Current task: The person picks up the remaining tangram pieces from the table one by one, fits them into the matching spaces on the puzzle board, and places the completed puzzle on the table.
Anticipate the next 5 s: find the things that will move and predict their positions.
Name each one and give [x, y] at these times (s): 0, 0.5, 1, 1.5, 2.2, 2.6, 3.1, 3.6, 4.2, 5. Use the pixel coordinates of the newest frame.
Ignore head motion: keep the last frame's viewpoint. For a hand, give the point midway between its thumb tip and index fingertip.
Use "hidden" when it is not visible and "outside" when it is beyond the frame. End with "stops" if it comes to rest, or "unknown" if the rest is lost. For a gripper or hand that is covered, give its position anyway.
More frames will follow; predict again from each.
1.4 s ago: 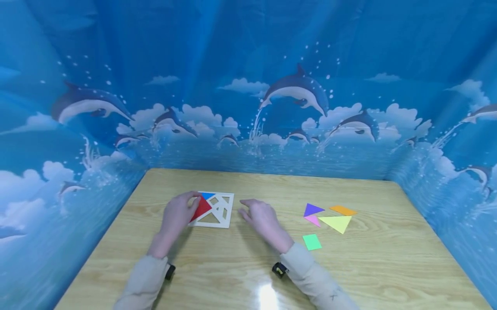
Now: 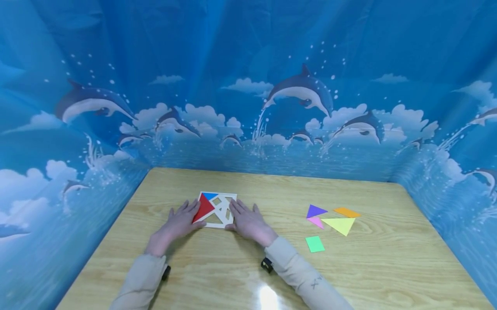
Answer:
white tangram puzzle board: hidden [217, 212] [219, 213] [221, 213] [224, 214] [226, 216] [227, 216] [229, 217] [231, 218] [233, 220]

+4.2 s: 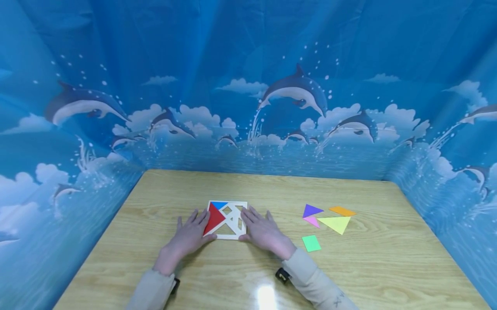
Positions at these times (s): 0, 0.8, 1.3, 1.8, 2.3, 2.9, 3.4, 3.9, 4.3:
white tangram puzzle board: [228, 220] [230, 221] [232, 222] [234, 223] [236, 224] [239, 224] [241, 226] [244, 226] [246, 227]

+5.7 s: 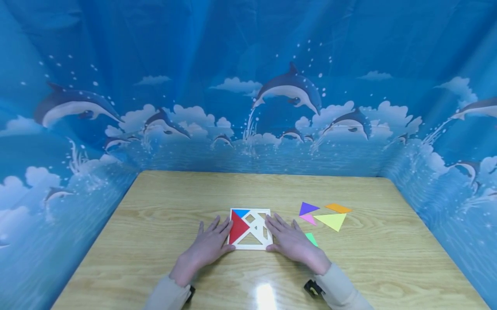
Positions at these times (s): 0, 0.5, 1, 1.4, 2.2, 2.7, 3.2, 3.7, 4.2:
white tangram puzzle board: [251, 229] [253, 230] [256, 231] [258, 231] [261, 232] [264, 233] [266, 234] stops

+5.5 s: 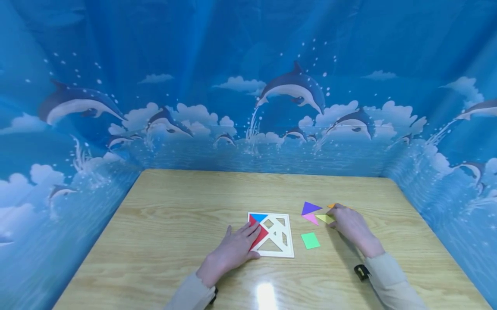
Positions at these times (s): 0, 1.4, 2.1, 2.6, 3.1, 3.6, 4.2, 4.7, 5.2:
large yellow triangle piece: [328, 220] [317, 220] [305, 222] [297, 224] [292, 224] [288, 224] [277, 228] [269, 239] [269, 245]
right hand: [328, 222] [318, 210] [307, 210] [304, 216] [297, 219] [292, 220] [281, 225] [276, 236] [276, 243]

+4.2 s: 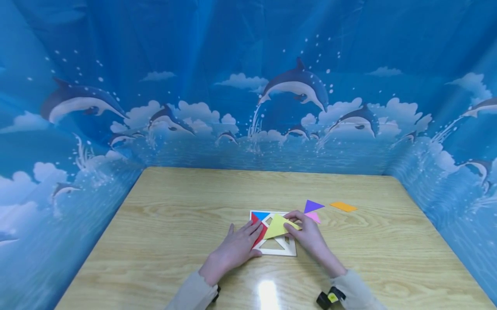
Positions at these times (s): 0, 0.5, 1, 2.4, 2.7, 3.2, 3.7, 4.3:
large yellow triangle piece: [279, 226] [271, 238] [271, 243] stops
right hand: [283, 223] [279, 234] [278, 241] [277, 243] [277, 238] [289, 226] [327, 204] [340, 205]

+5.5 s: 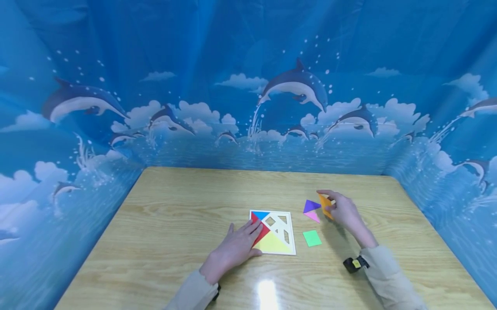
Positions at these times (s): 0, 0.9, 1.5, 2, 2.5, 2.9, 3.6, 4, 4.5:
orange parallelogram piece: [326, 207] [300, 214] [289, 223] [288, 228] [287, 233] [287, 235] stops
right hand: [322, 201] [297, 206] [287, 215] [285, 221] [285, 226] [285, 229] [288, 217] [306, 209] [316, 216]

